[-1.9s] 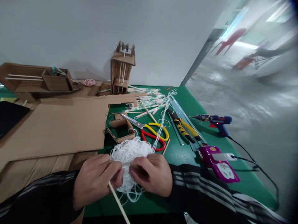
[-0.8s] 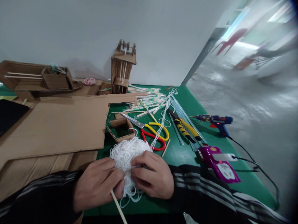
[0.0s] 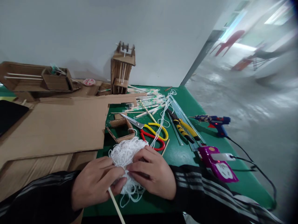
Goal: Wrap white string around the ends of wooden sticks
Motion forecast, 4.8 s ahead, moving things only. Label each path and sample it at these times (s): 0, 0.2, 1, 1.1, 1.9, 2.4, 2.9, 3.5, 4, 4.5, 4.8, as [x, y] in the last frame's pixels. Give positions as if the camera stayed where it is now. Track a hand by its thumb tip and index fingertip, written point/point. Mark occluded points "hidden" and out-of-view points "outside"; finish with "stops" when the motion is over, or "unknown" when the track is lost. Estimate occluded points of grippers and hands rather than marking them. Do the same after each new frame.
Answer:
tangled bundle of white string: [128, 162] [128, 164] [127, 160] [126, 160] [127, 164] [129, 164] [127, 168] [128, 170] [127, 171] stops
wooden stick with string-wrapped end: [115, 203] [112, 202] [113, 204] [113, 204] [117, 204] [118, 203] [116, 204] [117, 209] [116, 207] stops
left hand: [121, 173]/[121, 175] [121, 178]/[121, 169] [117, 178]/[123, 172] [116, 178]/[124, 174] [123, 175]/[131, 170] [118, 174]/[127, 173] [117, 174]/[123, 177] [117, 174]/[111, 192] [118, 175]/[113, 187] [122, 174]/[115, 184] [120, 175]/[118, 178]
right hand: [129, 170]/[128, 171] [134, 165]/[130, 166] [128, 170]/[125, 169] [129, 168]/[126, 168] [136, 177]/[135, 174] [131, 176]/[137, 174] [136, 179]/[137, 176] [128, 179]/[141, 177] [130, 176]/[141, 182] [128, 175]/[142, 184] [133, 171]/[130, 175]

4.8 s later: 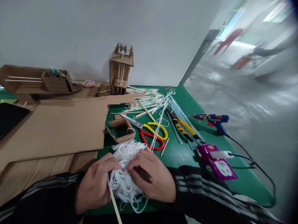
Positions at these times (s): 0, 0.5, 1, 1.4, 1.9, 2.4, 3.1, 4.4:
tangled bundle of white string: [126, 172] [128, 171] [129, 173] [130, 173] [130, 171] [131, 166] [129, 170] [130, 173]
wooden stick with string-wrapped end: [115, 204] [118, 201] [115, 201] [110, 203] [109, 203] [126, 197] [112, 156] [86, 175]
left hand: [119, 173]/[118, 177] [118, 170]/[122, 171] [122, 168]/[125, 168] [120, 173]/[124, 170] [118, 184]/[125, 174] [132, 176]/[124, 177] [129, 161]/[123, 169] [126, 158]/[123, 170]
right hand: [132, 170]/[129, 173] [134, 166]/[134, 170] [135, 166]/[134, 170] [135, 171]/[134, 171] [135, 173]/[137, 168] [136, 171]/[137, 168] [137, 168]/[134, 169] [134, 168]/[126, 168]

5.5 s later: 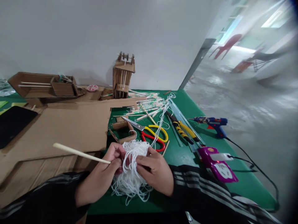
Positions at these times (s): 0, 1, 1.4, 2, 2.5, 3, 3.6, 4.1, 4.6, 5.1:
tangled bundle of white string: [131, 170] [133, 172] [135, 170] [134, 168] [134, 170] [133, 169] [132, 169] [133, 164] [136, 164] [146, 172]
wooden stick with string-wrapped end: [87, 156] [68, 177] [74, 177] [88, 162] [102, 149] [104, 152] [123, 153] [137, 137] [134, 157] [136, 178]
left hand: [120, 158]/[124, 156] [128, 162]/[130, 158] [133, 171]/[131, 158] [135, 170]/[134, 160] [129, 163]/[126, 149] [125, 160]/[129, 161] [118, 157]/[116, 163] [103, 153]/[102, 174] [122, 164]/[123, 145] [147, 166]/[143, 159]
right hand: [135, 162]/[132, 170] [130, 166]/[138, 177] [132, 167]/[137, 178] [136, 168]/[136, 170] [137, 164]/[135, 164] [142, 160]/[138, 158] [160, 141]/[156, 142] [164, 130]/[164, 133] [164, 128]/[165, 133] [166, 131]/[166, 136]

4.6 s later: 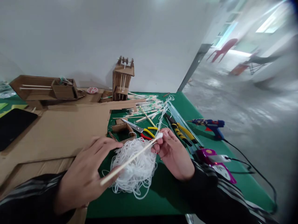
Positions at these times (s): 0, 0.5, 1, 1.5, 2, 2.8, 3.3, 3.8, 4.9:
tangled bundle of white string: [135, 166] [145, 173] [147, 165] [147, 173] [144, 176] [141, 177] [141, 177] [143, 184] [147, 194]
wooden stick with string-wrapped end: [133, 159] [135, 180] [203, 182] [202, 191] [191, 207] [193, 203] [186, 205] [169, 201] [161, 203]
left hand: [121, 166]/[122, 147] [146, 168]/[142, 160] [142, 185]/[139, 186] [149, 165]/[149, 156] [145, 161]/[144, 162] [147, 167]/[142, 168] [148, 158]/[153, 159] [154, 166]/[159, 157] [161, 186]/[151, 170]
right hand: [162, 130]/[163, 135] [164, 133]/[164, 138] [175, 134]/[175, 135] [179, 143]/[175, 151] [177, 165]/[172, 176] [177, 159]/[173, 169] [175, 166]/[168, 173] [156, 167]/[149, 170] [153, 178]/[151, 176]

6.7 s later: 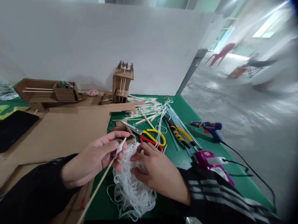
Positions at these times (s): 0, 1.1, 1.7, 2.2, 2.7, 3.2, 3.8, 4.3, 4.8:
tangled bundle of white string: [131, 180] [133, 181] [134, 184] [144, 166] [145, 172] [147, 175] [146, 172] [140, 175] [146, 174]
wooden stick with string-wrapped end: [102, 179] [81, 164] [95, 158] [97, 157] [103, 158] [100, 160] [99, 159] [102, 162] [105, 169]
left hand: [122, 141]/[128, 135] [124, 166]/[123, 170] [131, 162]/[133, 166] [145, 165]/[142, 156] [144, 160]/[142, 161] [135, 168]/[134, 169] [137, 162]/[140, 159] [137, 168]/[134, 176] [139, 171]/[140, 174]
right hand: [133, 169]/[131, 162] [138, 170]/[141, 174] [139, 169]/[137, 162] [153, 163]/[151, 161] [153, 164]/[149, 162] [151, 153]/[153, 163] [154, 147]/[154, 155] [143, 172]/[145, 173] [159, 173]/[160, 174]

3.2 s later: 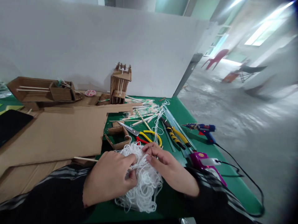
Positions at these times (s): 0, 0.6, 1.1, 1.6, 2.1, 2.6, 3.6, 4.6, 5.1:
tangled bundle of white string: [142, 175] [141, 172] [135, 175] [142, 175] [141, 176] [136, 178] [136, 182] [133, 181] [133, 180]
wooden stick with string-wrapped end: [95, 161] [94, 160] [97, 163] [100, 170] [99, 167] [97, 166] [92, 162] [92, 168] [93, 168]
left hand: [130, 169]/[129, 170] [132, 163]/[135, 159] [133, 169]/[129, 177] [135, 171]/[135, 175] [136, 168]/[137, 171] [135, 167]/[134, 171] [131, 170]/[131, 172] [132, 176]/[127, 177] [129, 175]/[125, 172]
right hand: [146, 154]/[148, 164] [149, 148]/[149, 156] [138, 173]/[141, 173] [154, 173]/[155, 175] [154, 177]/[157, 177] [142, 172]/[143, 174] [153, 188]/[145, 196] [139, 174]/[135, 166] [142, 170]/[135, 168]

